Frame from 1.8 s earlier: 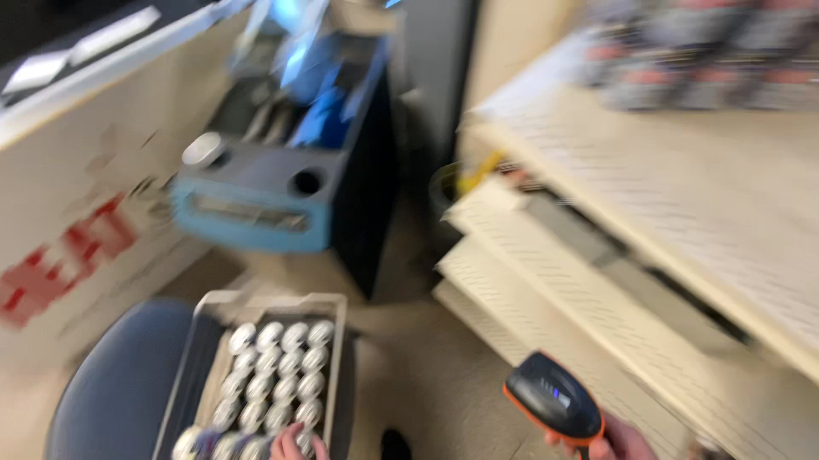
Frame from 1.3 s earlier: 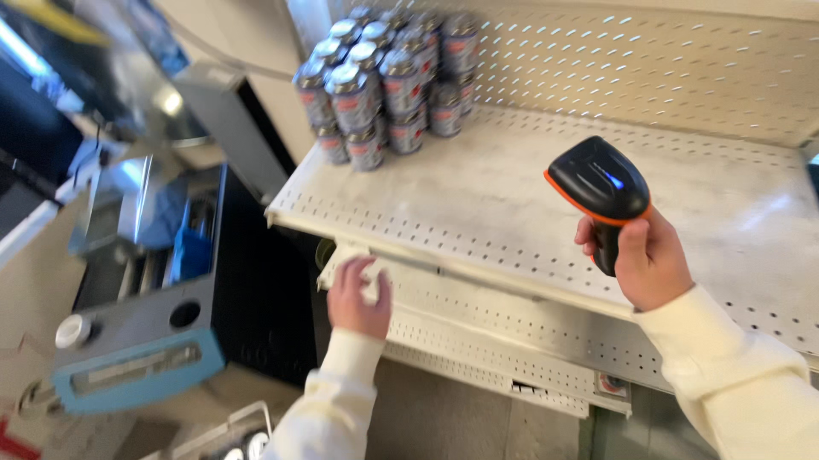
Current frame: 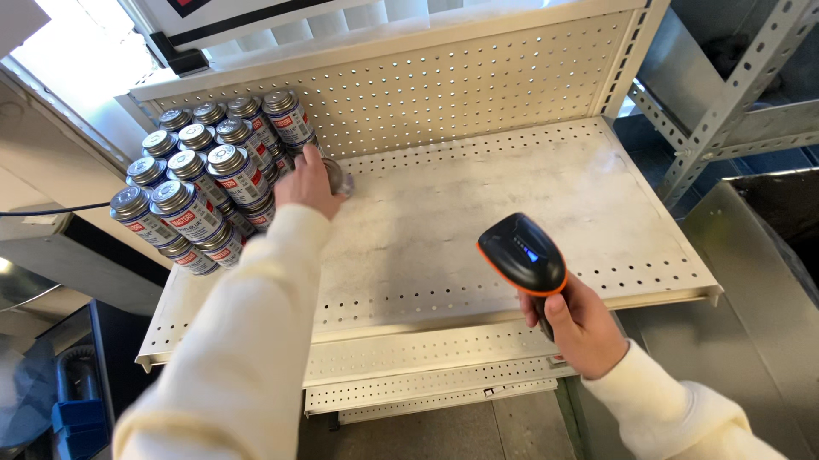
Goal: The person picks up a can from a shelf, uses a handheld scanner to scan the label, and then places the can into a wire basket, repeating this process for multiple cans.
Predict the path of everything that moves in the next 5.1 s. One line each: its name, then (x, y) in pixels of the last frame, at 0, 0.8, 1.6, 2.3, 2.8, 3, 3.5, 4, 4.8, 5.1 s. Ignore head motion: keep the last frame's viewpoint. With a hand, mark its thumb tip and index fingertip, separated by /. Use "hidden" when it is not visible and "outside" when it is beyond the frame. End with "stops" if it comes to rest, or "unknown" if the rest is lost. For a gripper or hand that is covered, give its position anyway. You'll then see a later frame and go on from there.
black and orange barcode scanner: (525, 259) (513, 348) (500, 379) (500, 376) (501, 366) (501, 361) (435, 354) (351, 431) outside (337, 453)
small metal can with red label: (335, 179) (429, 293) (429, 312) (431, 301) (437, 295) (435, 295) (334, 411) outside outside outside
left hand: (342, 202)/(309, 156) (430, 301)/(413, 276) (422, 312)/(410, 287) (421, 303)/(412, 279) (427, 298)/(417, 274) (426, 300)/(416, 276) (327, 426)/(313, 396) outside outside outside
right hand: (554, 292)/(525, 297) (536, 387)/(517, 387) (522, 417)/(502, 418) (522, 417)/(504, 418) (523, 409)/(504, 404) (523, 401)/(507, 404) (469, 389)/(447, 387) outside/(362, 456) outside outside/(333, 459)

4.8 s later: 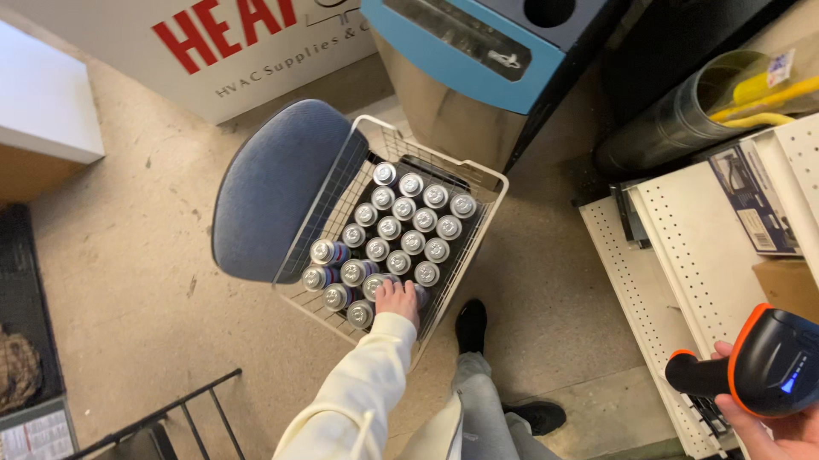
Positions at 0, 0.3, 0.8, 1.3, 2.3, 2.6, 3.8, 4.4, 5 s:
black and orange barcode scanner: (765, 364) (783, 373) outside hidden hidden hidden hidden hidden hidden
left hand: (410, 309)/(408, 290) (405, 311)/(406, 292) (405, 297)/(405, 285) (544, 310)/(554, 276) unknown
right hand: (716, 397)/(739, 348) (731, 400)/(753, 357) (789, 454)/(814, 427) outside unknown

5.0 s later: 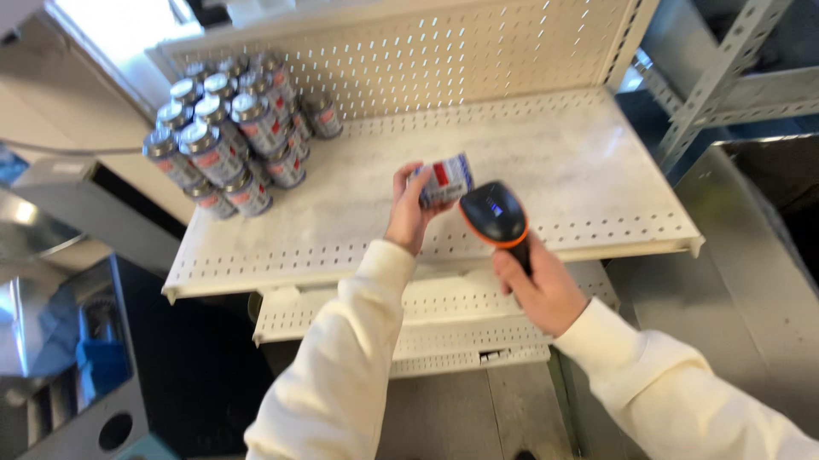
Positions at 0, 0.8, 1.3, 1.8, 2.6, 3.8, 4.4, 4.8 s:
black and orange barcode scanner: (495, 218) (489, 224) (491, 229) (483, 233) hidden hidden hidden hidden
small metal can with red label: (442, 180) (437, 180) (444, 180) (416, 192) outside outside outside hidden
left hand: (426, 169)/(418, 166) (416, 171)/(411, 166) (425, 174)/(418, 165) (390, 191)/(389, 187) outside outside outside outside
right hand: (494, 254)/(495, 260) (493, 258)/(492, 266) (493, 261)/(492, 271) (488, 265)/(486, 275) unknown

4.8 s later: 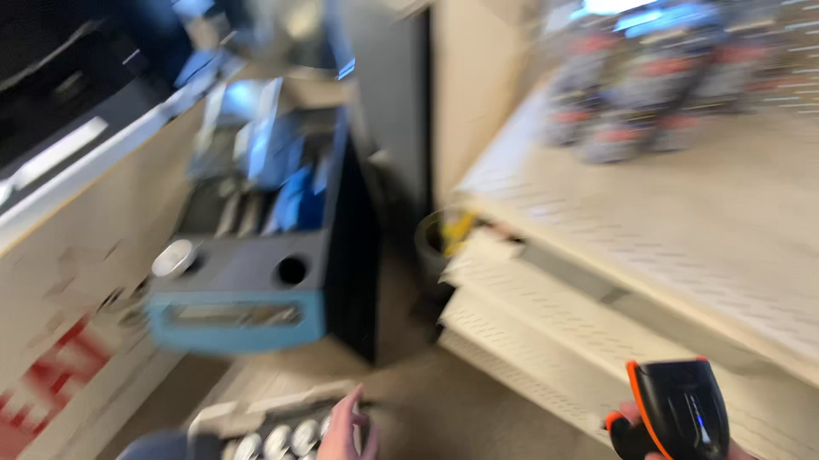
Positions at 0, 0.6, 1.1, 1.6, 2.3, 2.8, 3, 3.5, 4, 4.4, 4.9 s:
black and orange barcode scanner: hidden outside outside outside outside outside outside outside outside outside (727, 400)
small metal can with red label: (793, 78) (793, 78) (705, 56) outside outside outside outside outside outside outside outside
left hand: (373, 425)/(354, 387) (804, 157)/(814, 100) (727, 91)/(721, 66) outside outside outside outside outside outside outside outside

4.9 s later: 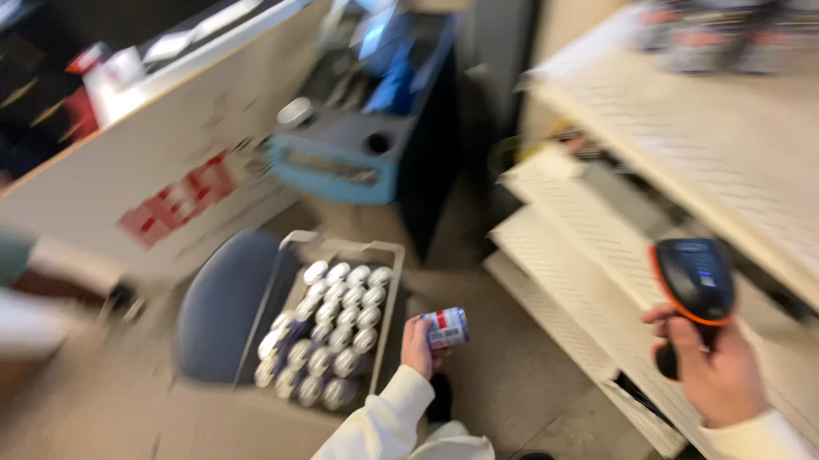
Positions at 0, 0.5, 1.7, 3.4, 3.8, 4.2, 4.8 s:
black and orange barcode scanner: (692, 286) (526, 259) (559, 305) hidden outside outside outside
small metal can with red label: (443, 328) (297, 342) hidden hidden hidden hidden hidden
left hand: (428, 322)/(434, 318) (305, 344)/(287, 336) (327, 338)/(322, 315) (815, 15)/outside outside outside outside
right hand: (670, 319)/(650, 319) (513, 286)/(511, 274) (542, 333)/(541, 314) unknown

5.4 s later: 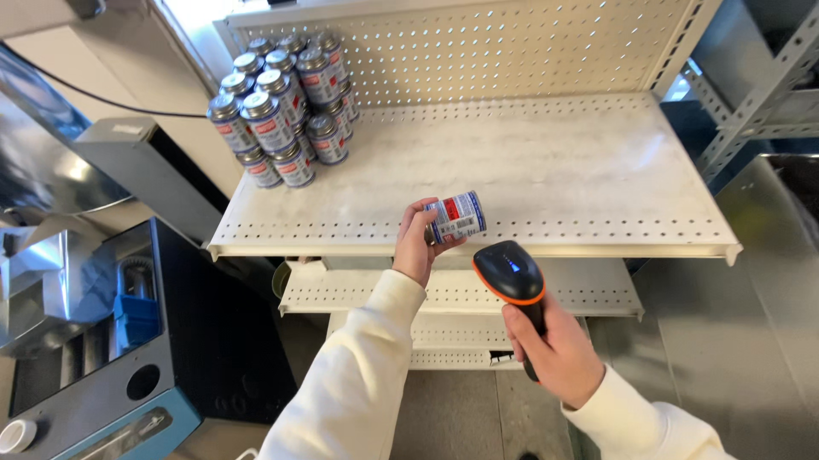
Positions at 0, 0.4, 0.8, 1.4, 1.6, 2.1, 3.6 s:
black and orange barcode scanner: (511, 277) (535, 267) (548, 259) (509, 266) (461, 285) (365, 353) outside
small metal can with red label: (454, 217) (486, 206) (487, 200) (405, 283) (343, 395) outside hidden
left hand: (435, 210)/(437, 203) (465, 202)/(472, 186) (468, 199)/(476, 182) (387, 290)/(383, 274) (341, 403)/(327, 386) outside outside
right hand: (509, 309)/(512, 324) (532, 300)/(531, 308) (543, 293)/(545, 308) (505, 305)/(504, 322) (458, 316)/(456, 322) (372, 382)/(369, 371) outside

